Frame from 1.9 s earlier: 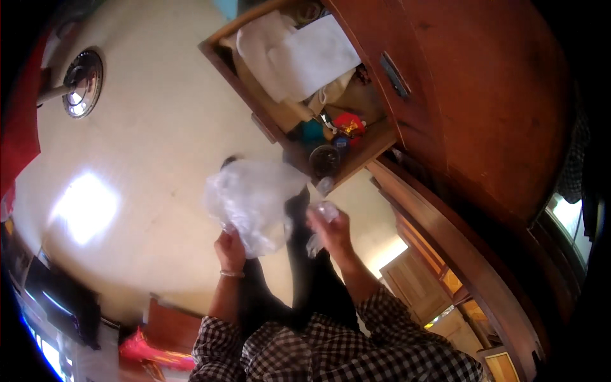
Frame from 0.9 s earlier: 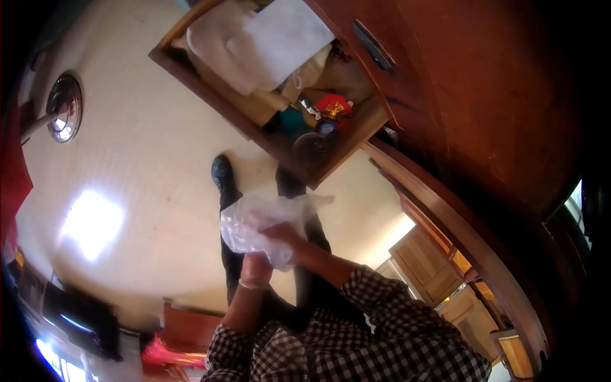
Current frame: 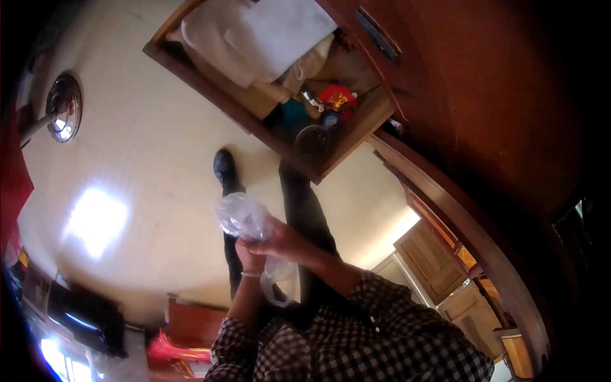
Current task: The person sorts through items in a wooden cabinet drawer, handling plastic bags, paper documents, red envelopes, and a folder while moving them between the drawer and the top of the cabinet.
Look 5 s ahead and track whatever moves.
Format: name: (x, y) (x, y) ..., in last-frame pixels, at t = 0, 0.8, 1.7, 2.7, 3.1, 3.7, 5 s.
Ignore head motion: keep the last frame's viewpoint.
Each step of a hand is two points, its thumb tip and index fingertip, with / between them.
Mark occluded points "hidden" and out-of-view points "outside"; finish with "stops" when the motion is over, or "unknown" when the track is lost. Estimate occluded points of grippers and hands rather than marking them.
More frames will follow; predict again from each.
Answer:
white plastic bag: (244, 220) (260, 224) (257, 240) (257, 240) (259, 240) (266, 238) (239, 249)
wooden drawer with white cloth and papers: (272, 76) (272, 76) (267, 57) (292, 31) (287, 28) (311, 34) hidden
wooden drawer with red envelopes: (377, 33) (377, 33) (377, 33) (377, 33) (377, 33) (372, 39) (302, 69)
left hand: (263, 233)/(257, 224) (271, 241)/(267, 220) (262, 241)/(257, 238) (262, 244)/(259, 237) (266, 246)/(260, 239) (274, 242)/(271, 238) (243, 254)/(238, 244)
right hand: (251, 249)/(252, 213) (267, 222)/(264, 203) (250, 132)/(240, 100) (328, 70)/(307, 48) (265, 62)/(253, 52) (385, 58)/(364, 49) (247, 161)/(237, 157)

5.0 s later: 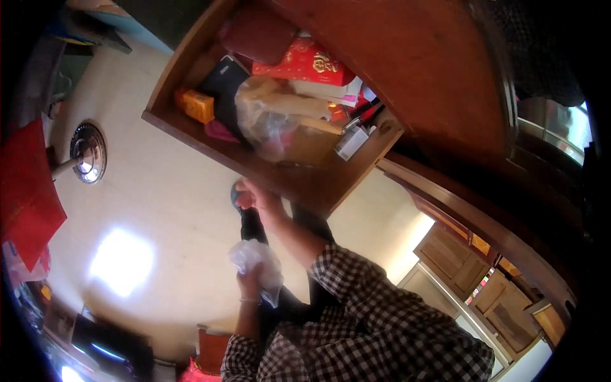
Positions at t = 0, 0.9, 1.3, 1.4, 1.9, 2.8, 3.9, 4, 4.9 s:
white plastic bag: (256, 262) (265, 264) (271, 261) stops
wooden drawer with red envelopes: (277, 105) (242, 118) stops
yellowish plastic bag: (272, 117) (255, 111) (282, 116) (281, 116) (266, 179) stops
black notebook: (225, 91) (225, 91) (225, 91) (225, 91) (225, 91) (258, 113) (277, 133) stops
stack of papers and red envelopes: (310, 69) (310, 69) (310, 69) (310, 69) (310, 69) (310, 69) (310, 70) (312, 70) (351, 120)
left hand: (259, 266)/(254, 258) (270, 266)/(265, 261) (277, 265)/(270, 260) (276, 266)/(267, 259) (277, 266)/(273, 262) stops
right hand: (249, 180)/(242, 179) (268, 133)/(250, 104) (309, 131)/(297, 110) (309, 134)/(298, 113) (298, 143)/(301, 117) (302, 123)/(304, 92) (332, 102)/(351, 83) (339, 92)/(361, 77) (369, 146)/(368, 136)

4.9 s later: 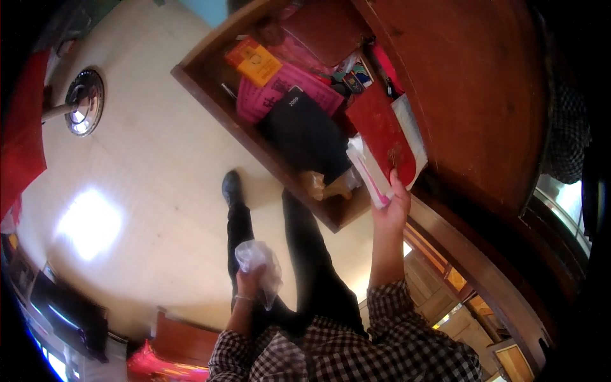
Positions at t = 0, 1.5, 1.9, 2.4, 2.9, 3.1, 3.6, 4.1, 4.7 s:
stack of papers and red envelopes: (384, 141) (283, 78) stops
right hand: (394, 171)/(392, 160) (365, 100)/(384, 87) (387, 88)/(394, 81) (391, 94)/(401, 71) (369, 137)/(370, 117) (373, 139)/(375, 125) (375, 113)/(379, 104) (354, 137)/(366, 119) (387, 114)/(395, 102)

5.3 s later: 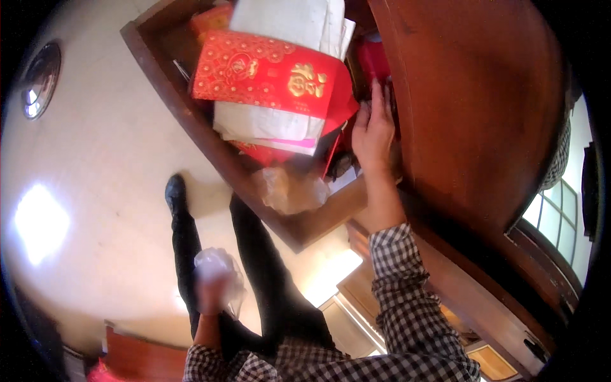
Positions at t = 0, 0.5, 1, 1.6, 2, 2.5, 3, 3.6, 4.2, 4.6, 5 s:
white plastic bag: (218, 271) (218, 273) (220, 247) (323, 81) (352, 123) (357, 114) (344, 98) (342, 95) (359, 92) stops
stack of papers and red envelopes: (274, 76) (274, 76) (274, 76) (280, 88) (306, 111) (314, 111) (315, 104) (303, 108) (314, 103) (315, 103) (313, 98)
plain red envelope: (342, 107) (354, 137) (347, 146) (338, 154) (341, 194) (318, 198) stops
left hand: (224, 277)/(219, 268) (218, 275)/(216, 271) (227, 270)/(212, 232) (302, 93)/(300, 52) (328, 134)/(331, 103) (333, 120)/(338, 100) (332, 112)/(338, 91) (322, 120)/(327, 91) (338, 117)/(339, 80) (336, 109)/(341, 95) (337, 107)/(343, 92)
right hand: (365, 104)/(379, 79) (365, 50)/(368, 40) (373, 77)/(376, 68) (360, 89)/(354, 83) (369, 158)/(355, 150) (365, 95)/(375, 68) (340, 16)/(354, 10) (370, 2)/(379, 19) (366, 26)/(369, 9) (359, 28)/outside (379, 41)/(383, 33)

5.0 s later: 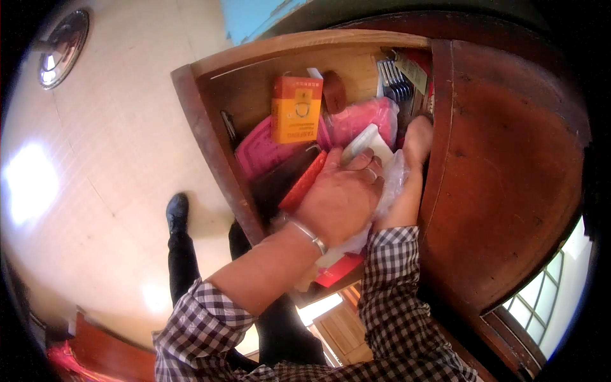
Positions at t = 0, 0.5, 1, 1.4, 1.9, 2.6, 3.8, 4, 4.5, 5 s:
white plastic bag: (390, 184) (383, 183) (373, 148) (394, 90) (192, 252) (226, 231) (240, 229) (236, 237) (241, 234) (231, 241)
wooden drawer with red envelopes: (307, 160) (307, 160) (307, 160) (307, 160) (307, 160) (309, 164) (319, 172) stops
black notebook: hidden hidden hidden (380, 277) (380, 277) (380, 277) (380, 277) (380, 277) (371, 183) (368, 188)
stack of papers and red envelopes: (346, 172) (340, 172) (334, 199) (346, 148) (326, 132) (326, 132) (387, 112) (385, 126) stops
left hand: (370, 195)/(377, 178) (358, 200)/(364, 178) (345, 174)/(347, 143) (365, 107)/(374, 71) (200, 266)/(191, 239) (231, 244)/(237, 234) (246, 253)/(249, 242) (256, 259)/(258, 245) (250, 260)/(250, 248) (251, 260)/(253, 241)
right hand: (415, 120)/(419, 111) (405, 102)/(413, 94) (391, 165)/(400, 142) (311, 264)/(321, 240) (311, 261)/(323, 240) (321, 270)/(338, 249) (374, 160)/(389, 135) (320, 213)/(331, 178) (349, 197)/(374, 167) (319, 265)/(324, 243)

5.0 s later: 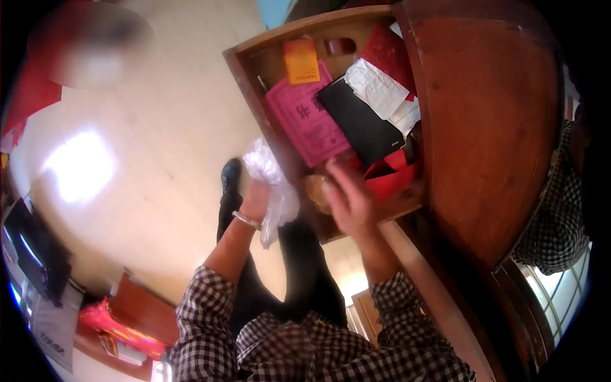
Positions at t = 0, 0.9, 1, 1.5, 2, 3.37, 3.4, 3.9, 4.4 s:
wooden drawer with red envelopes: (331, 119) (329, 124) (329, 125) (329, 127) (330, 124) (330, 130) (330, 130) (331, 134) (331, 136)
yellowish plastic bag: (320, 191) (360, 184) (366, 181) (373, 177) (360, 163) (396, 162) (393, 163) (355, 191) (361, 187)
curved knife with wooden handle: hidden (339, 188) (339, 188) (339, 188) (335, 182) (308, 136) stops
left hand: (283, 193)/(286, 178) (272, 185)/(276, 177) (273, 186)/(275, 182) (274, 184)/(278, 178) (278, 183)/(281, 171) (276, 181)/(281, 172) (275, 181)/(281, 172) (268, 175)/(273, 163) (265, 177)/(273, 164)
right hand: (329, 185)/(333, 166) (379, 178)/(378, 172) (389, 172)/(388, 165) (393, 166)/(394, 154) (347, 190)/(348, 177) (359, 180)/(368, 159) (354, 183)/(361, 160) (332, 207)/(333, 200) (372, 193)/(387, 169)

